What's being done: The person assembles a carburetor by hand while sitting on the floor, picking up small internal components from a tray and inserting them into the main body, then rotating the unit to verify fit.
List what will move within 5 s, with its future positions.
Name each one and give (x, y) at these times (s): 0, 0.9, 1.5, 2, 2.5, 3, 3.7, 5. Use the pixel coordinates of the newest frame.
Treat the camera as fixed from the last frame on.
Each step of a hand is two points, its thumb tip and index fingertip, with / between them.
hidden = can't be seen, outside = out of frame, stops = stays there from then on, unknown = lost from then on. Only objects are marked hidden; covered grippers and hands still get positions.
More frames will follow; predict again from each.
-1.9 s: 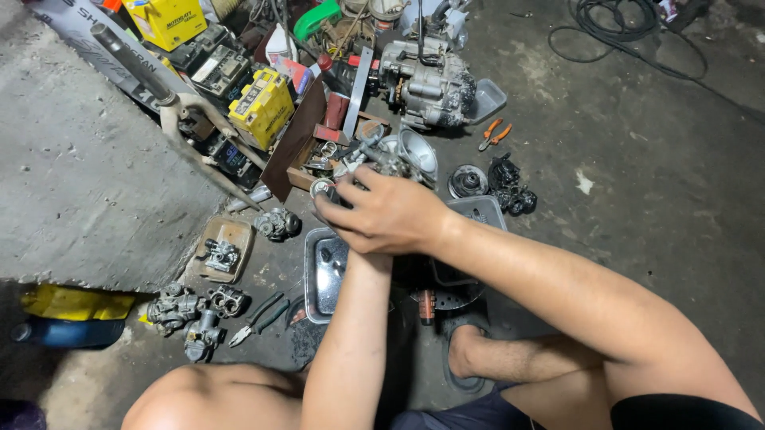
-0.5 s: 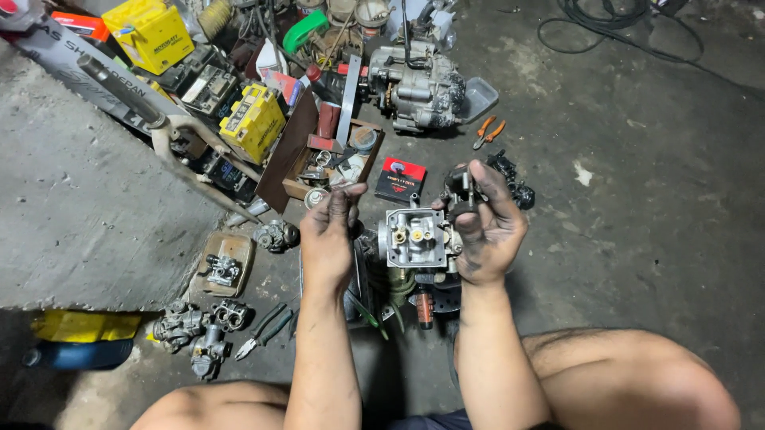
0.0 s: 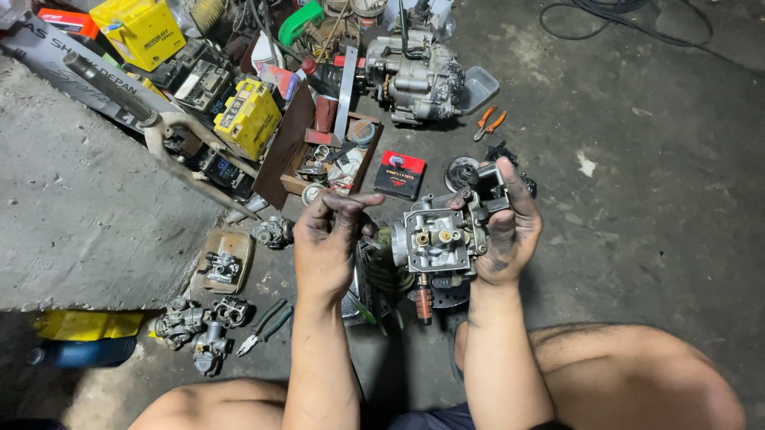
metal carburetor body: (440, 240) (445, 237) (444, 242) (445, 242) (444, 240) (440, 238) (396, 231) (380, 241)
black carburetor float with metal bracket: (488, 189) (495, 189) (496, 195) (499, 192) (498, 191) (486, 193) (399, 206) (385, 216)
left hand: (351, 199)/(355, 213) (417, 234)/(420, 226) (415, 241)/(426, 233) (408, 226)/(407, 207) (408, 227)/(407, 214) (409, 230)/(416, 239) (365, 214)/(361, 222) (372, 220)/(367, 227)
right hand: (500, 215)/(499, 163) (508, 214)/(508, 166) (509, 221)/(507, 171) (512, 218)/(510, 169) (510, 216)/(509, 168) (495, 221)/(500, 172) (375, 230)/(393, 176) (382, 254)/(378, 208)

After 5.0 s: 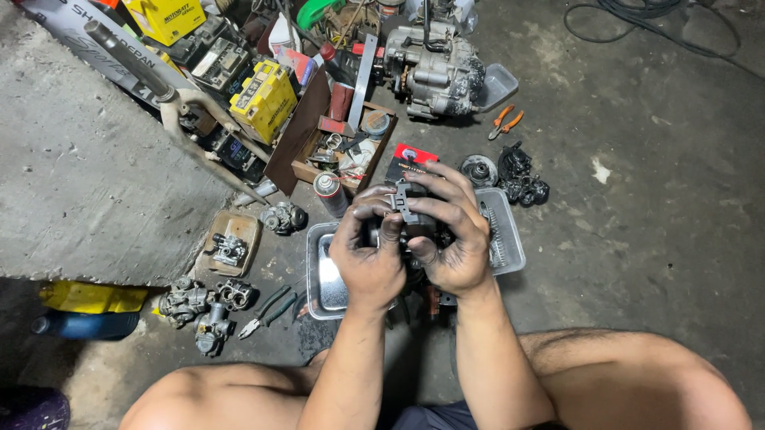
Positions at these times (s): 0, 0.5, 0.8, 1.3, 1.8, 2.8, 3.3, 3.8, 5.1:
black carburetor float with metal bracket: (414, 208) (411, 203) (417, 202) (404, 210) (404, 214) (429, 209) (434, 208) (431, 211) (437, 220)
left hand: (399, 211)/(391, 218) (384, 206)/(383, 210) (378, 204)/(382, 199) (365, 201)/(369, 188) (370, 202)/(368, 182) (396, 206)/(384, 188) (401, 205)/(391, 202) (407, 214)/(403, 205) (419, 226)/(406, 192)
right hand: (409, 246)/(407, 199) (415, 232)/(407, 195) (424, 232)/(415, 194) (411, 243)/(394, 206) (397, 247)/(392, 204) (428, 249)/(431, 195) (431, 248)/(443, 186) (428, 252)/(440, 187) (437, 261)/(448, 192)

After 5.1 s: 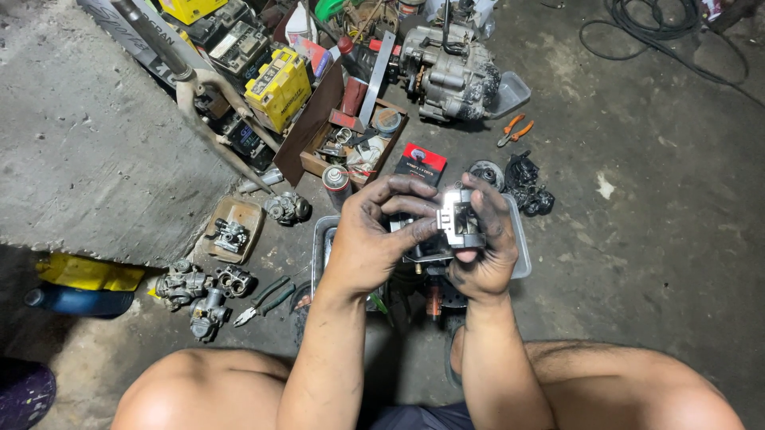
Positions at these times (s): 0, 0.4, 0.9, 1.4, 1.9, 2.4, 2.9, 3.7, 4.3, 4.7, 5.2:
metal carburetor body: (426, 235) (426, 236) (428, 235) (431, 230) (442, 228) (449, 227) stops
black carburetor float with metal bracket: (461, 219) (463, 219) (469, 218) (472, 216) (480, 211) (486, 208) (474, 205) (465, 209) (462, 213) (459, 212) (465, 212)
left hand: (443, 224)/(431, 188) (445, 225)/(435, 194) (447, 225)/(437, 198) (452, 233)/(446, 197) (474, 280)/(447, 175) (473, 261)/(454, 176) (473, 261)/(437, 173) (473, 251)/(447, 191) stops
right hand: (458, 260)/(473, 191) (460, 258)/(474, 190) (466, 260)/(481, 190) (471, 258)/(486, 187) (473, 249)/(496, 181) (480, 249)/(497, 180) (478, 240)/(479, 178) (474, 235)/(463, 177) (473, 237)/(464, 180) (468, 237)/(460, 181) (474, 238)/(467, 182)

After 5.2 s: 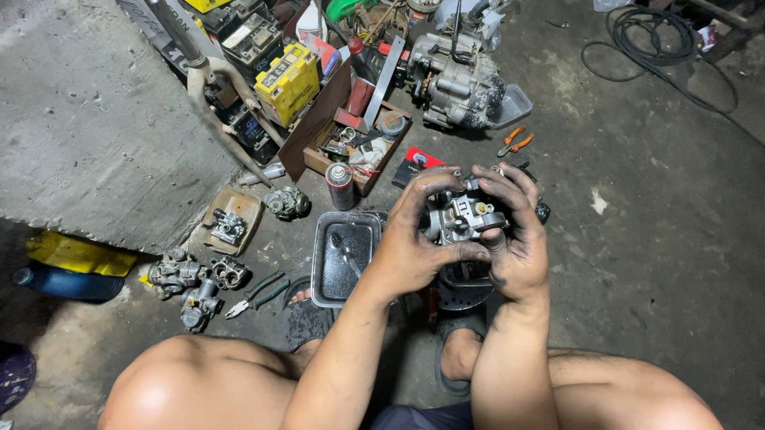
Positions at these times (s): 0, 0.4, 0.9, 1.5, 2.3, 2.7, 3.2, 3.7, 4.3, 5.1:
metal carburetor body: (459, 220) (460, 220) (462, 220) (467, 219) (476, 223) (472, 223) (468, 225) (470, 225) (457, 222) (440, 205)
black carburetor float with metal bracket: (477, 211) (476, 213) (476, 214) (477, 214) (474, 215) (474, 219) (472, 219) (477, 219) (452, 220) (433, 203)
left hand: (486, 254)/(457, 187) (486, 254)/(458, 189) (487, 254)/(460, 196) (482, 252)/(460, 213) (481, 256)/(458, 211) (478, 263)/(447, 196) (487, 259)/(452, 196) (481, 262)/(452, 196) (452, 267)/(447, 189) (346, 257)/(348, 253)
right hand: (485, 236)/(479, 182) (484, 238)/(479, 183) (484, 242)/(482, 187) (472, 240)/(477, 192) (470, 251)/(485, 195) (472, 248)/(467, 211) (478, 250)/(468, 213) (474, 252)/(473, 204) (440, 260)/(484, 182) (424, 238)/(463, 179)

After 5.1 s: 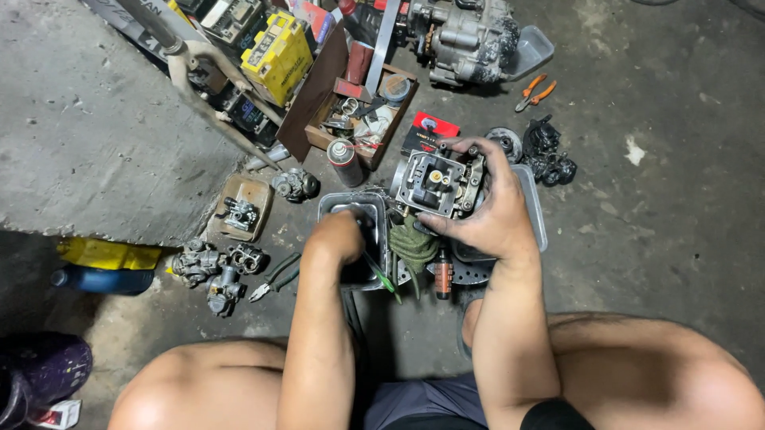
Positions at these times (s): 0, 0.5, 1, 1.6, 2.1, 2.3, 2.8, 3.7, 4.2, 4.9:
metal carburetor body: (439, 183) (504, 171) (554, 163) (559, 170) (563, 173) (571, 172) (577, 171) (571, 168) stops
black carburetor float with metal bracket: (430, 182) (495, 168) (545, 159) (549, 166) (553, 168) (561, 167) (568, 166) (562, 163) stops
left hand: (353, 239)/(357, 235) (369, 237)/(356, 236) (463, 208)/(470, 201) (497, 206)/(493, 209) (476, 194)/(485, 177) (498, 229)/(510, 179) (489, 238)/(506, 192) (502, 228)/(502, 206) (460, 203)/(465, 186) (501, 225)/(507, 188)
right hand: (423, 220)/(462, 151) (479, 208)/(533, 140) (518, 197)/(585, 137) (527, 203)/(591, 144) (532, 203)/(592, 148) (537, 202)/(599, 148) (543, 200)/(606, 146) (538, 199)/(602, 143) stops

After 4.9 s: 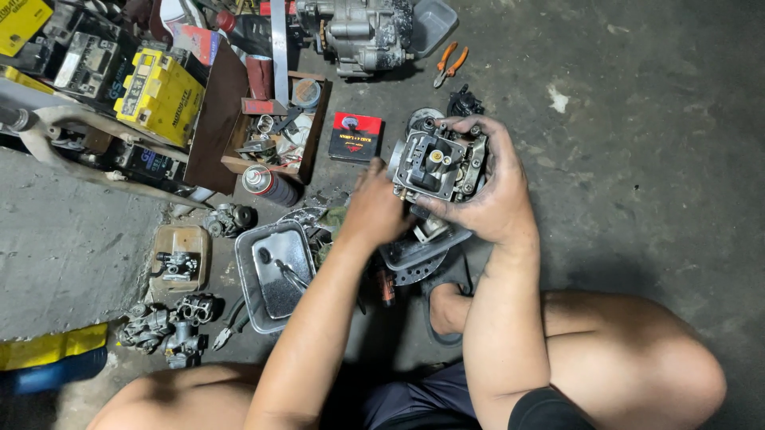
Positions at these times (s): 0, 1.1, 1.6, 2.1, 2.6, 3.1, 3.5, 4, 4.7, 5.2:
metal carburetor body: (439, 164) (406, 176) (311, 233) (292, 247) (308, 239) (310, 239) (311, 238) (312, 241) (310, 239) (309, 235)
black carburetor float with metal bracket: (429, 161) (396, 174) (303, 235) (283, 250) (299, 241) (300, 241) (302, 239) (301, 243) (300, 241) (298, 237)
left hand: (420, 220)/(417, 181) (338, 175)/(339, 165) (267, 243)/(262, 238) (281, 268)/(275, 262) (264, 269)/(269, 263) (278, 267)/(282, 266) (282, 262)/(287, 266) (293, 269)/(296, 273) (272, 260)/(275, 259) (286, 246)/(292, 239)
right hand: (418, 203)/(461, 131) (391, 214)/(423, 141) (316, 270)/(312, 204) (302, 283)/(289, 215) (317, 276)/(310, 209) (317, 278)/(314, 208) (319, 278)/(316, 208) (319, 280)/(316, 211) (318, 278)/(314, 210) (315, 274)/(311, 206)

